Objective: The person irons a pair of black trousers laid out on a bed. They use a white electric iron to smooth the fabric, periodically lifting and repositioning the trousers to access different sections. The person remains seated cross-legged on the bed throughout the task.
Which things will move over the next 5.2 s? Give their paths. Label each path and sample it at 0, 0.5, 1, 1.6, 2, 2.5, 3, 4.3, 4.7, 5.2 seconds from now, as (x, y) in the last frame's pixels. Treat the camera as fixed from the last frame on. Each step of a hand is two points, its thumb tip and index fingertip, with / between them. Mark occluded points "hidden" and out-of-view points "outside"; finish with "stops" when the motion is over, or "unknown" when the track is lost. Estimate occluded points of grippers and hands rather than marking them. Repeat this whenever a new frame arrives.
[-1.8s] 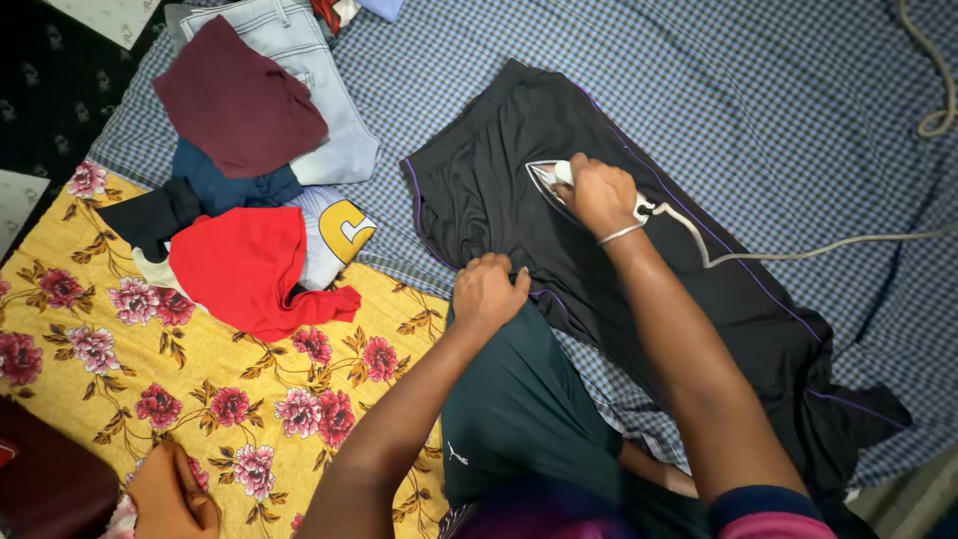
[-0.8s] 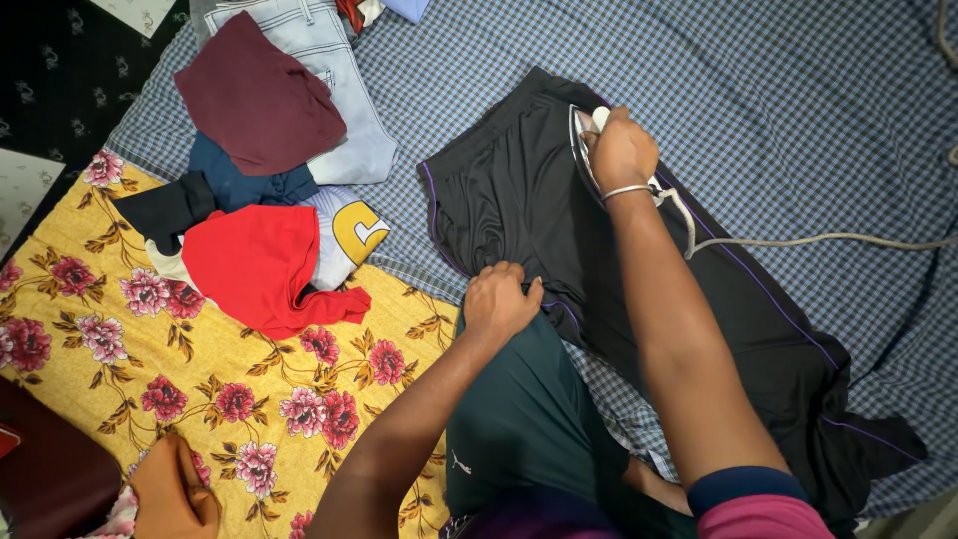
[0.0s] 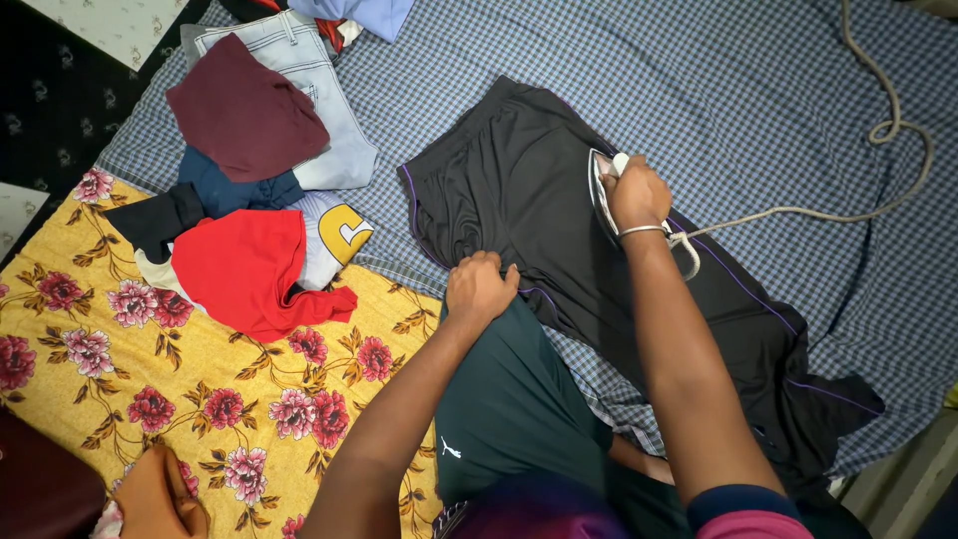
white electric iron: (615, 192) (647, 221) (682, 252) (705, 298) (699, 308) (700, 298) (639, 278) (587, 250) (555, 222) (547, 178)
left hand: (514, 267)/(496, 269) (516, 267)/(497, 266) (519, 268)/(499, 268) (523, 272)/(501, 271) (522, 273)/(501, 271) (522, 270)/(503, 269) (521, 271)/(502, 269) (524, 256)/(510, 243) stops
right hand: (603, 177)/(632, 172) (633, 204)/(665, 200) (669, 237)/(703, 237) (690, 290)/(720, 284) (678, 306)/(710, 297) (682, 295)/(714, 290) (621, 274)/(652, 265) (571, 249)/(600, 242) (534, 222)/(566, 215) (530, 173)/(560, 166)

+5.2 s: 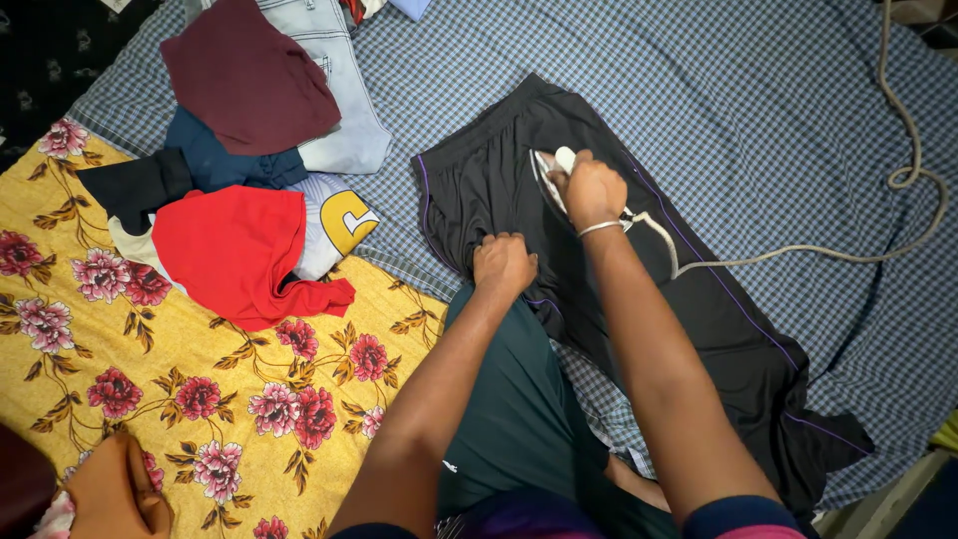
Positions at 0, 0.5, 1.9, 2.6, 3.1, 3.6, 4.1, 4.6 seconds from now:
white electric iron: (566, 183) (601, 167) (696, 266) (727, 321) (741, 309) (727, 322) (709, 344) (708, 334)
left hand: (534, 258)/(516, 245) (534, 256)/(516, 244) (551, 285)/(537, 280) (556, 292)/(541, 284) stops
right hand: (548, 175)/(580, 172) (586, 152)/(618, 149) (683, 254)/(714, 258) (710, 313)/(743, 312) (726, 295)/(763, 304) (713, 312)/(748, 315) (692, 340)/(729, 339) (691, 324)/(725, 327)

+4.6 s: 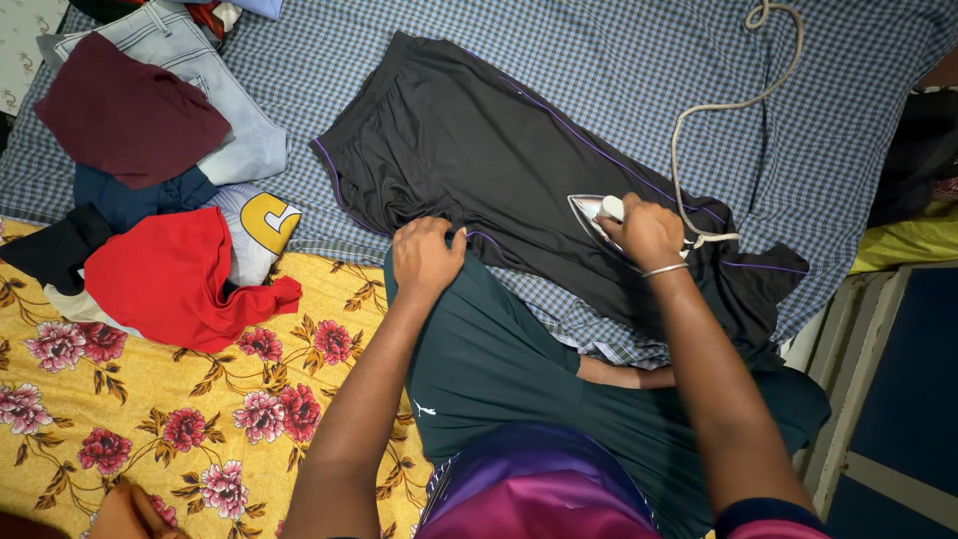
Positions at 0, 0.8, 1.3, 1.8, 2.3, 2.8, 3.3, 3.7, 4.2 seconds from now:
white electric iron: (614, 225) (614, 219) (615, 226) (640, 216) (646, 220) (641, 242) (622, 218) (594, 192) (577, 165)
black trousers with purple piping: (542, 201) (545, 186) (546, 185) (548, 183) (554, 185) (556, 189) (556, 185) (542, 187) (539, 188)
left hand: (460, 231)/(446, 226) (551, 249)/(553, 245) (544, 255)/(547, 250) stops
right hand: (596, 220)/(627, 213) (596, 217)/(627, 211) (600, 225)/(629, 216) (622, 211)/(655, 207) (628, 215)/(660, 210) (627, 241)/(656, 233) (604, 215)/(633, 207) (577, 188)/(608, 181) (560, 162)/(590, 155)

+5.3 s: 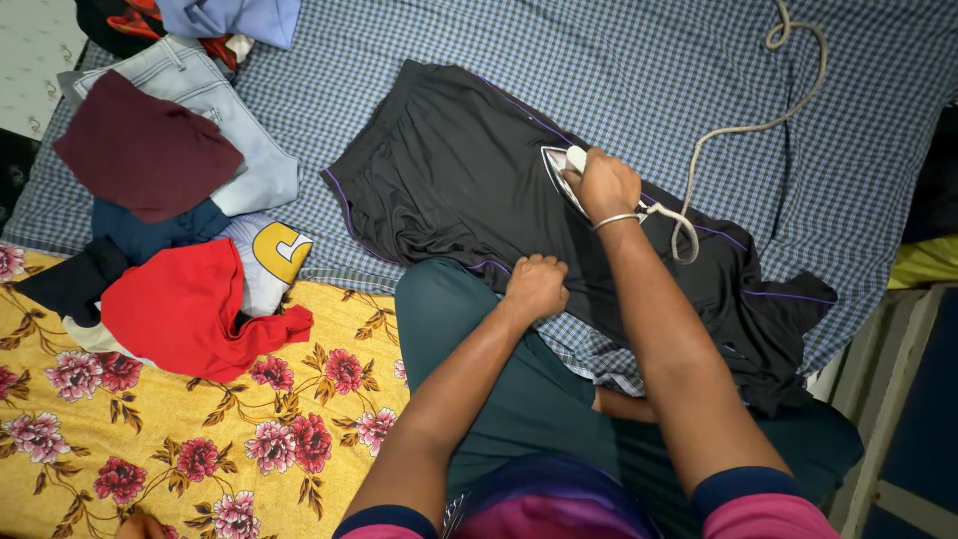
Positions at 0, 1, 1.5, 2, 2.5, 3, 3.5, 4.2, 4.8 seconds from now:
white electric iron: (578, 177) (639, 227) (665, 246) (660, 265) (619, 243) (562, 219) (489, 183) (432, 126) (476, 114)
black trousers with purple piping: (551, 222) (569, 230) (574, 230) (574, 230) (558, 229) (534, 238) (518, 228) (557, 206) (517, 215)
right hand: (561, 173)/(592, 167) (620, 222)/(654, 218) (648, 238)/(684, 238) (642, 260)/(674, 255) (601, 242)/(630, 232) (544, 219)/(571, 206) (472, 186)/(496, 169) (414, 126)/(438, 109) (455, 104)/(484, 86)

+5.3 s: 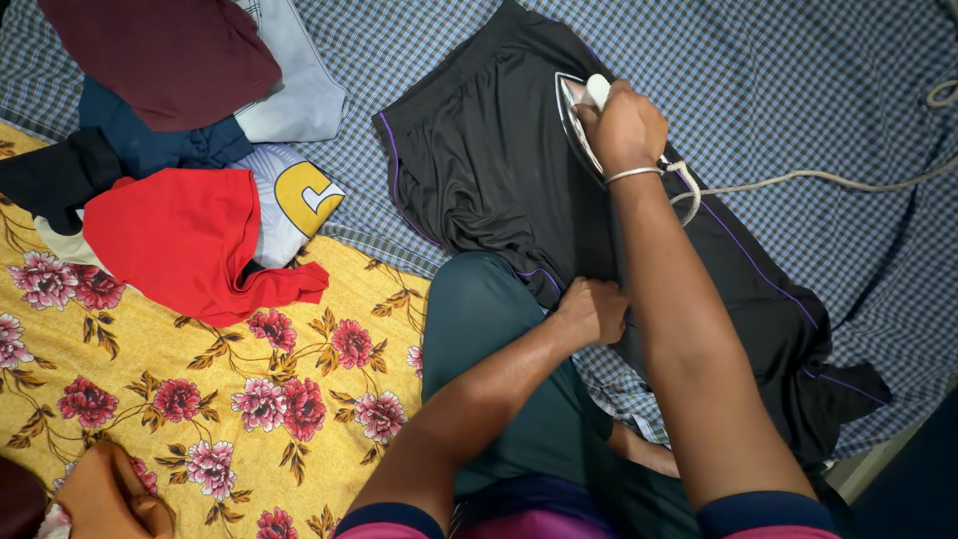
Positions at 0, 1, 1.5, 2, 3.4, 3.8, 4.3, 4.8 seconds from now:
white electric iron: (596, 121) (662, 221) (702, 285) (744, 332) (841, 165) (815, 189) stops
black trousers with purple piping: (596, 232) (612, 250) (628, 261) (645, 275) (642, 261) stops
left hand: (616, 321)/(620, 305) (616, 324)/(615, 312) (615, 330)/(615, 320) (617, 341)/(611, 329) (534, 269)/(516, 271) stops
right hand: (576, 109)/(614, 104) (642, 208)/(676, 210) (682, 267)/(720, 270) (723, 311)/(755, 317) (843, 166)/(863, 156) (809, 194)/(818, 190) (802, 203)/(812, 199) (810, 197)/(833, 197)

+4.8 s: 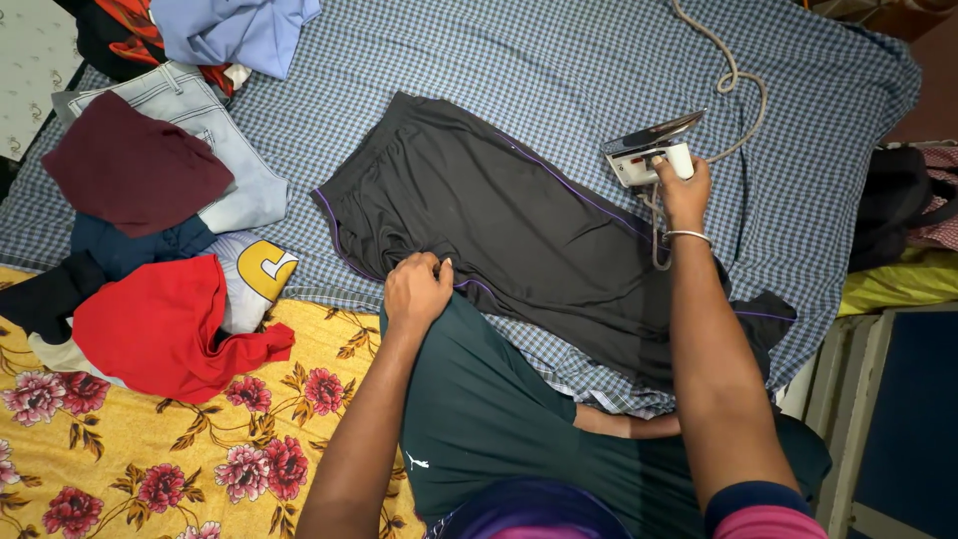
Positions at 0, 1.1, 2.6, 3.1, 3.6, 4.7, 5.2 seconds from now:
black trousers with purple piping: (551, 247) (561, 246) (549, 331) (436, 311) (482, 303) (491, 319) (469, 314)
left hand: (446, 262)/(435, 271) (449, 264)/(436, 271) (395, 252)/(390, 255) (142, 207)/(139, 218) (376, 297)/(368, 269) (415, 353)/(409, 343) (260, 319)/(249, 312)
right hand: (658, 161)/(678, 158) (571, 303)/(578, 294) (700, 419)/(704, 386) (712, 430)/(713, 404) (681, 369)/(689, 356) (507, 366)/(508, 336) (683, 362)/(679, 341)

